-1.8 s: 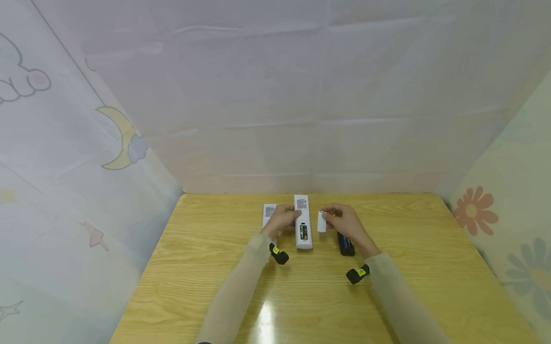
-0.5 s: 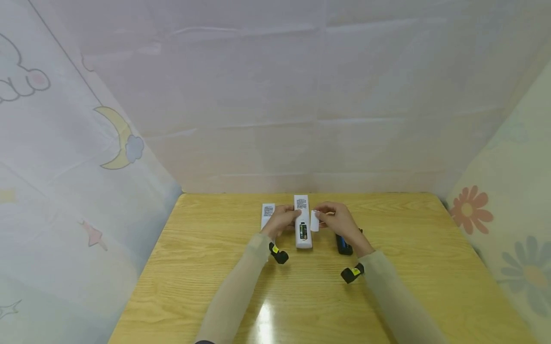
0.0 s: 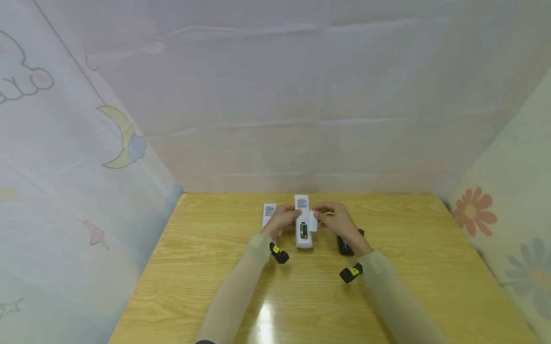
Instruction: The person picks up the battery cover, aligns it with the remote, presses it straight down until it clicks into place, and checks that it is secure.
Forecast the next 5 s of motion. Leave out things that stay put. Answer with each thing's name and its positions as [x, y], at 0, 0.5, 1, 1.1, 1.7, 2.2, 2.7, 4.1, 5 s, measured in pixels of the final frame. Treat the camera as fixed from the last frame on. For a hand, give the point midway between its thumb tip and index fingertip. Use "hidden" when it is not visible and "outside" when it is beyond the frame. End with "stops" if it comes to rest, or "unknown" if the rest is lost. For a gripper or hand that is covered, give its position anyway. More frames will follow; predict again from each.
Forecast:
white battery cover: [313, 221] [312, 221] [309, 223] [309, 224] [307, 225] [305, 227] [306, 228] stops
right hand: [320, 212] [319, 212] [316, 215] [316, 215] [314, 217] [312, 218] [312, 220] [311, 223] [314, 220]

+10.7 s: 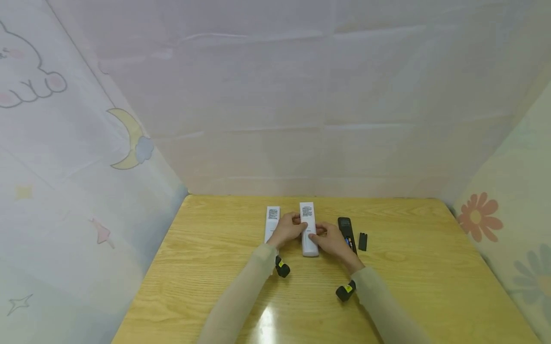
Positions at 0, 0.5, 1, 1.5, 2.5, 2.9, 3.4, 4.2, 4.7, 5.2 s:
left hand: [310, 220] [311, 223] [311, 224] [311, 225] [310, 224] [310, 219] [321, 218] [333, 224] [344, 231] [351, 237]
right hand: [318, 232] [318, 233] [318, 234] [318, 234] [320, 233] [325, 225] [332, 220] [353, 222] [368, 229] [373, 234]

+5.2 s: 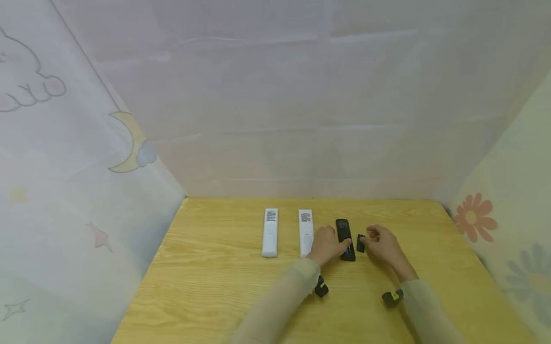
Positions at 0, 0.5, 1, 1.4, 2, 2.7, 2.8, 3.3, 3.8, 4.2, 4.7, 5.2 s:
left hand: [349, 239] [353, 241] [354, 242] [353, 238] [355, 239] [352, 236] [352, 236] [352, 234] [348, 229] stops

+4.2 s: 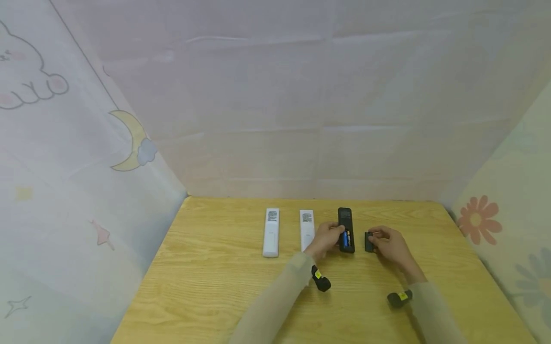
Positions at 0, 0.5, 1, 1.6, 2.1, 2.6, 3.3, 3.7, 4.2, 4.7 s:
black battery cover: [369, 242] [369, 238] [367, 235] [367, 233] [363, 234] [361, 233] [355, 233] [352, 234] stops
right hand: [376, 236] [377, 231] [375, 229] [377, 226] [373, 227] [370, 226] [365, 226] stops

